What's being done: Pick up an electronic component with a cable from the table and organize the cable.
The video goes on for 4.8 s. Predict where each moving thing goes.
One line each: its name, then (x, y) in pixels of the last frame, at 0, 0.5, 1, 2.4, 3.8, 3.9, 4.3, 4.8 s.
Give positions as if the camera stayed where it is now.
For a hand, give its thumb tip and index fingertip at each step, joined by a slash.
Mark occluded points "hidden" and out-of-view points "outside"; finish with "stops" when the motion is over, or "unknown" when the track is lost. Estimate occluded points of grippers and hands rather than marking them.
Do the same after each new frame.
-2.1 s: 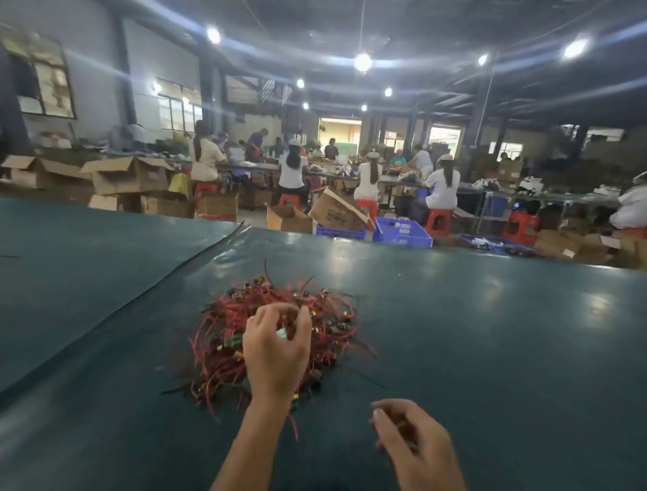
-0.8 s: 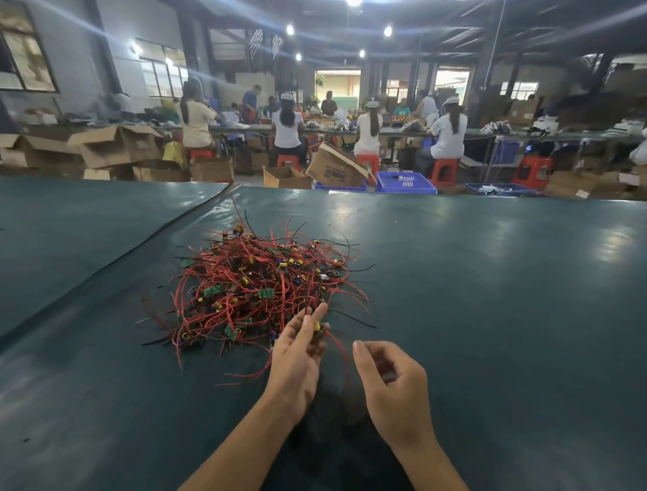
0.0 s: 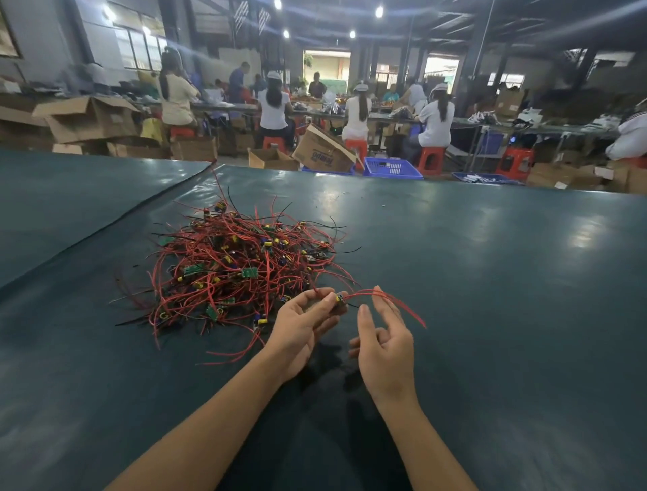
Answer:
small circuit board with red and black wires: (339, 299) (352, 318) (356, 321) (323, 304) (337, 318) (342, 320) (325, 308) (374, 317)
left hand: (334, 297)/(333, 292) (347, 318)/(352, 312) (357, 317)/(361, 338) (337, 307)/(336, 313) (344, 309)/(327, 340) (343, 312)/(333, 344) (336, 296)/(319, 332) (345, 304)/(362, 334)
right hand: (360, 306)/(370, 289) (356, 306)/(348, 309) (356, 309)/(353, 313) (424, 308)/(407, 309) (386, 300)/(371, 303) (399, 299)/(386, 301) (395, 288)/(368, 312) (392, 304)/(358, 325)

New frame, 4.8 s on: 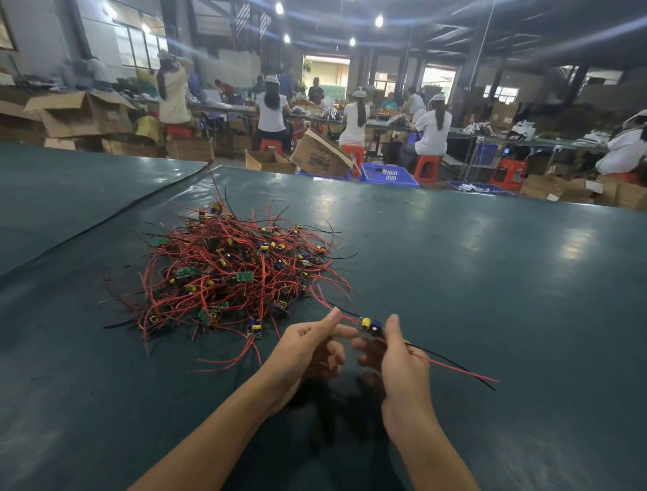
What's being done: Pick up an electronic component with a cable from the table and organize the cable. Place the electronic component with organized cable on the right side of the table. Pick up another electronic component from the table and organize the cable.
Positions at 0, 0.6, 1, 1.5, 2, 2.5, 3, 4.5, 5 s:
small circuit board with red and black wires: (371, 326) (443, 339) (436, 347) (438, 348) (449, 350) stops
small circuit board with red and black wires: (245, 276) (245, 276) (243, 295) (270, 306) (304, 319) (346, 335) (346, 327) (338, 327) (334, 324)
left hand: (342, 312)/(358, 343) (253, 302)/(253, 267) (246, 305)/(240, 282) (267, 304)/(251, 280) (326, 308)/(335, 295) (348, 343)/(346, 322) (345, 312)/(359, 325) (351, 327)/(348, 336) (350, 326)/(347, 328)
right hand: (389, 312)/(354, 333) (422, 337)/(419, 334) (433, 338)/(411, 333) (421, 329)/(415, 330) (384, 312)/(369, 320) (362, 319)/(358, 322) (366, 316)/(362, 318) (418, 307)/(408, 304) (340, 310)/(328, 320)

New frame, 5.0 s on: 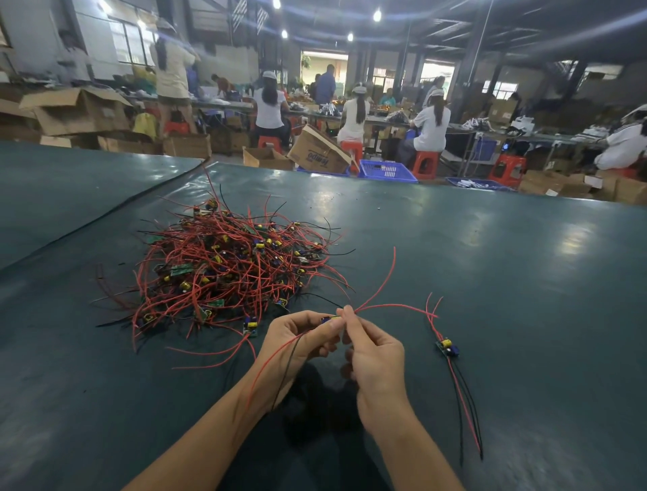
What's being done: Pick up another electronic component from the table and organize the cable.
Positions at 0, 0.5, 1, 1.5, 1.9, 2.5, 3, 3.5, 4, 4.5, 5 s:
small circuit board with red and black wires: (331, 321) (324, 313) (284, 292) (334, 338) (347, 301) (338, 316) (323, 322) (321, 317) (317, 315) (425, 319) (444, 356)
left hand: (348, 323)/(345, 325) (343, 318)/(331, 328) (274, 278)/(300, 285) (349, 315)/(350, 345) (336, 337)/(351, 320) (339, 308)/(347, 322) (345, 312)/(347, 348) (341, 309)/(344, 342) (335, 308)/(344, 333) (343, 343)/(346, 333) (320, 318)/(321, 318)
right hand: (338, 307)/(326, 317) (409, 305)/(403, 303) (371, 320)/(367, 322) (352, 312)/(331, 322) (366, 309)/(353, 319) (354, 313)/(339, 322) (349, 315)/(337, 318) (408, 306)/(405, 306) (338, 313)/(328, 317) (437, 303)/(428, 309) (455, 311)/(439, 324)

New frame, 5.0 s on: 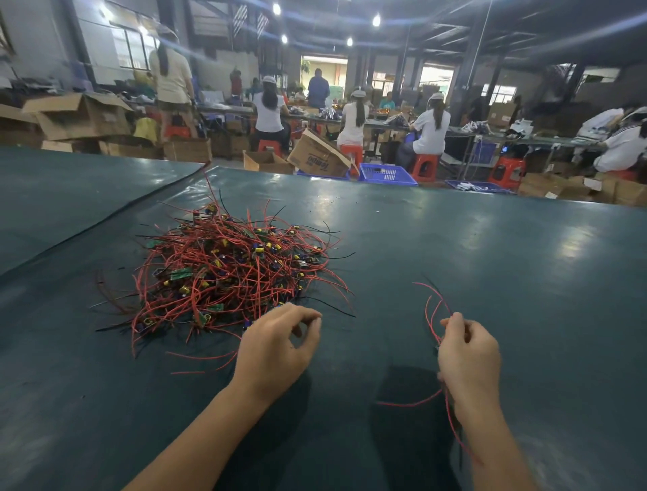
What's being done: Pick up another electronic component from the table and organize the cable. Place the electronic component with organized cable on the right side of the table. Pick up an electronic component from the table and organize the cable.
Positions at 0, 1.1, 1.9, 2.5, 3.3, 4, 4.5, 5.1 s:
small circuit board with red and black wires: (248, 327) hidden (342, 328) (338, 324) (331, 320) (336, 324) (324, 326) (328, 333)
left hand: (319, 322)/(320, 322) (309, 305)/(304, 286) (339, 333)/(325, 338) (334, 315)/(336, 340) (328, 310)/(328, 341) (334, 318)/(331, 347) (325, 317)/(323, 348) (333, 324)/(323, 352)
right hand: (454, 315)/(438, 328) (326, 330)/(330, 349) (350, 314)/(343, 325) (346, 313)/(342, 322) (334, 318)/(330, 320) (348, 308)/(341, 317) (378, 302)/(371, 305) (405, 304)/(396, 296)

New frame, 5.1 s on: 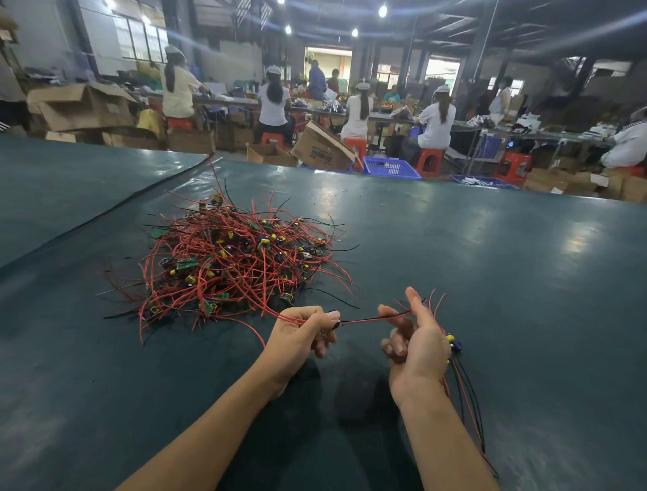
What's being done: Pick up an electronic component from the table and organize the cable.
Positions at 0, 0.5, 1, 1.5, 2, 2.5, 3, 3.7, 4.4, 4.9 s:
small circuit board with red and black wires: (334, 323) (338, 314) (330, 305) (292, 275) (330, 319) (334, 313) (331, 320) (330, 313) (329, 319) (410, 315)
left hand: (339, 314)/(329, 341) (351, 314)/(338, 341) (345, 308)/(336, 329) (290, 269)/(307, 281) (333, 294)/(333, 329) (340, 293)/(345, 326) (345, 306)/(333, 342) (335, 304)/(344, 331) (343, 308)/(330, 348) (362, 357)/(361, 328)
right hand: (411, 296)/(402, 287) (345, 304)/(333, 311) (413, 294)/(404, 291) (436, 289)/(374, 288) (340, 304)/(331, 310) (337, 304)/(329, 302) (397, 298)/(395, 300) (330, 299)/(317, 309) (420, 288)/(406, 291) (414, 291)/(400, 296)

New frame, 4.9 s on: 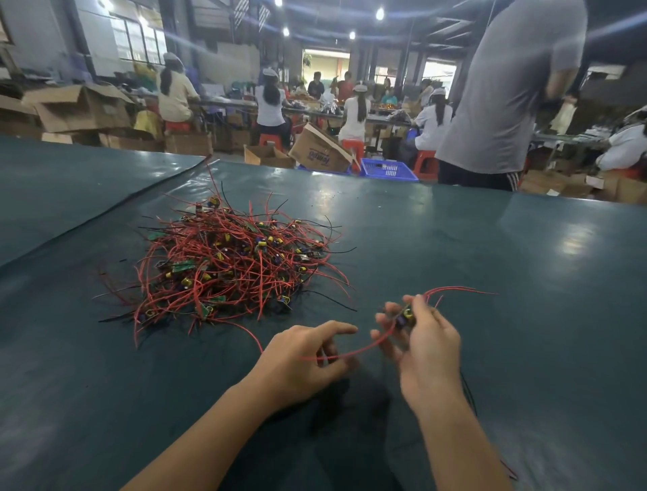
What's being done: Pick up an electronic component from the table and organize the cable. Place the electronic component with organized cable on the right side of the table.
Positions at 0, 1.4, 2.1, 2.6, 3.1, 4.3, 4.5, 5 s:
small circuit board with red and black wires: (406, 317) hidden (464, 346) stops
small circuit board with red and black wires: (283, 301) (283, 301) (285, 306) (279, 308) hidden (342, 323) (356, 324) (352, 328)
left hand: (359, 360)/(358, 330) (277, 312)/(267, 280) (285, 311)/(293, 284) (285, 308)/(281, 298) (327, 317)/(323, 315) (336, 310)/(346, 314) (349, 322)/(350, 321) (350, 315)/(350, 352)
right hand: (410, 293)/(397, 298) (413, 318)/(418, 310) (352, 334)/(350, 324) (357, 333)/(354, 325) (348, 322)/(342, 329) (361, 310)/(355, 313) (357, 312)/(349, 313) (350, 317)/(341, 316)

